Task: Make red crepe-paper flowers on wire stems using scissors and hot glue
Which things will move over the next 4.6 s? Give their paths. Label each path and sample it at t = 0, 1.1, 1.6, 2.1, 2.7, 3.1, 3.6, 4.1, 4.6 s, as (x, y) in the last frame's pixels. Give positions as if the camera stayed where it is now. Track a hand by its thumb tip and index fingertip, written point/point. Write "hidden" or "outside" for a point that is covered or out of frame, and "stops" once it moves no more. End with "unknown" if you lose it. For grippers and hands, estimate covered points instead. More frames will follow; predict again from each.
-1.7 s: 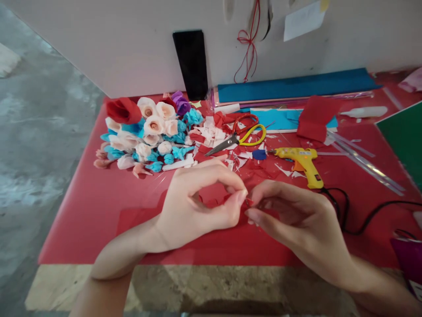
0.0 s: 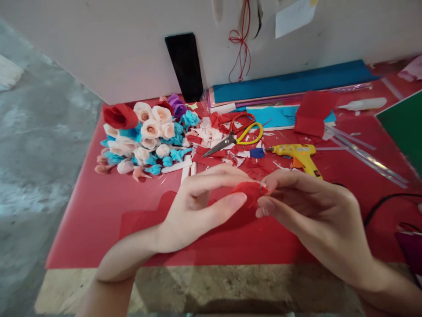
red crepe-paper petal on wire stem: (249, 195) (251, 204) (247, 207) (263, 219) (265, 222) (258, 226) (244, 220) (233, 220) (242, 193)
left hand: (244, 195)/(263, 187) (247, 194)/(260, 190) (248, 202)/(261, 199) (248, 205)/(259, 203) (245, 207)/(251, 211) (241, 198)/(247, 208) (234, 189)/(249, 211) (231, 191)/(231, 217) (225, 179)/(211, 179)
right hand: (255, 200)/(266, 196) (255, 204)/(261, 204) (256, 206)/(262, 208) (258, 206)/(259, 210) (253, 207)/(256, 217) (250, 211)/(250, 214) (250, 212)/(256, 214) (243, 213)/(244, 216) (257, 195)/(261, 197)

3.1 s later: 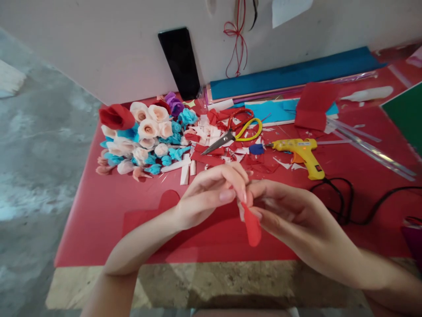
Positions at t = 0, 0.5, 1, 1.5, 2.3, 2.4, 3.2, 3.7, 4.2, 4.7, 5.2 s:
red crepe-paper petal on wire stem: (252, 224) (238, 218) (228, 219) (238, 190) (249, 183) (249, 181) (244, 181) (236, 181) (230, 180) (232, 187) (237, 188)
left hand: (235, 196)/(241, 206) (226, 187)/(243, 209) (222, 190)/(226, 215) (216, 177)/(202, 178) (223, 189)/(215, 207) (238, 187)/(225, 205) (249, 197)/(252, 179) (244, 186)/(251, 182) (242, 183)/(246, 184) (245, 193)/(248, 194) (242, 193)/(252, 195)
right hand: (244, 209)/(245, 212) (245, 209)/(250, 212) (239, 211)/(240, 214) (253, 193)/(257, 194) (266, 175)/(269, 176) (268, 173)/(270, 175) (256, 181)/(256, 184) (256, 184)/(253, 189) (250, 187)/(251, 188) (246, 198)/(248, 199) (247, 199)/(254, 202)

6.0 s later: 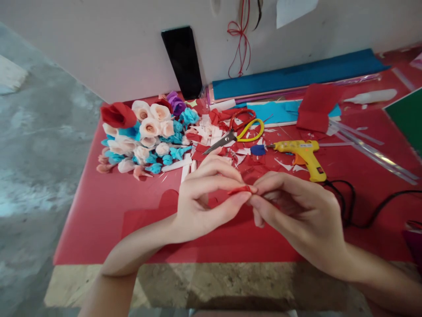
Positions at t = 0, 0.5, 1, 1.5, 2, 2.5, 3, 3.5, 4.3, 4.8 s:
red crepe-paper petal on wire stem: (241, 190) (239, 191) (233, 185) (227, 174) (232, 177) (237, 181) (237, 182) (240, 187) (244, 183) (245, 184)
left hand: (249, 194)/(251, 197) (250, 193)/(249, 197) (244, 187)/(248, 190) (238, 177)/(246, 183) (243, 181)/(252, 183) (253, 188)/(257, 188) (248, 188)/(260, 187) (250, 194)/(264, 193) (244, 182)/(244, 186) (220, 158)/(223, 161)
right hand: (251, 200)/(255, 201) (251, 199)/(254, 201) (245, 202)/(246, 196) (274, 157)/(285, 185) (252, 190)/(243, 193) (249, 196)/(253, 211) (245, 197)/(242, 198) (247, 203)/(248, 211) (248, 202)/(257, 214) (250, 197)/(255, 212)

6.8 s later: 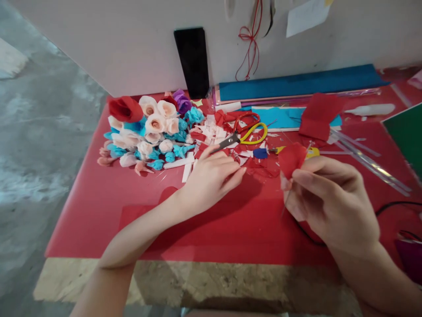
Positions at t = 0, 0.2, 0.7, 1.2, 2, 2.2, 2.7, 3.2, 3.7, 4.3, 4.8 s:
red crepe-paper petal on wire stem: (291, 160) (281, 163) (296, 156) (305, 154) (297, 157) (283, 164) (255, 184) (246, 182) stops
left hand: (244, 171)/(239, 180) (259, 191)/(269, 186) (256, 187)/(255, 193) (247, 174)/(246, 178) (231, 162)/(227, 158) (233, 157)/(239, 146) (261, 196)/(272, 190) (253, 187)/(251, 189) (255, 184)/(256, 188) (255, 188)/(257, 192) (253, 186)/(259, 192)
right hand: (292, 173)/(299, 182) (284, 174)/(292, 185) (297, 167)/(303, 180) (304, 164)/(317, 187) (298, 168)/(309, 187) (287, 175)/(294, 189) (255, 203)/(262, 206) (252, 197)/(251, 202) (257, 192)/(256, 198) (252, 198)/(249, 194) (255, 198)/(259, 207)

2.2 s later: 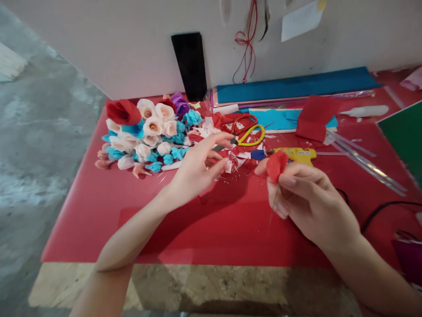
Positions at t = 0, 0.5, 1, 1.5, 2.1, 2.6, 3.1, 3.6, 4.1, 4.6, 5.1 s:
red crepe-paper petal on wire stem: (276, 166) (249, 186) (242, 184) (244, 181) (243, 181) (244, 184) (247, 180) (247, 183) (243, 182) (246, 184) (244, 180)
left hand: (230, 159)/(235, 148) (255, 198)/(266, 192) (248, 189)/(246, 190) (251, 186)/(251, 190) (250, 189)/(252, 193) (248, 187)/(254, 193) (251, 185)/(262, 180) (255, 195)/(258, 191) (249, 191)/(258, 189) (250, 194)/(262, 189) (248, 189)/(262, 190)
right hand: (281, 176)/(287, 191) (250, 205)/(256, 208) (247, 198)/(246, 204) (252, 194)/(250, 199) (248, 199)/(245, 195) (251, 200)/(254, 209) (254, 197)/(253, 203) (255, 197)/(254, 200) (249, 199)/(248, 196) (251, 197)/(252, 199) (262, 187)/(259, 186)

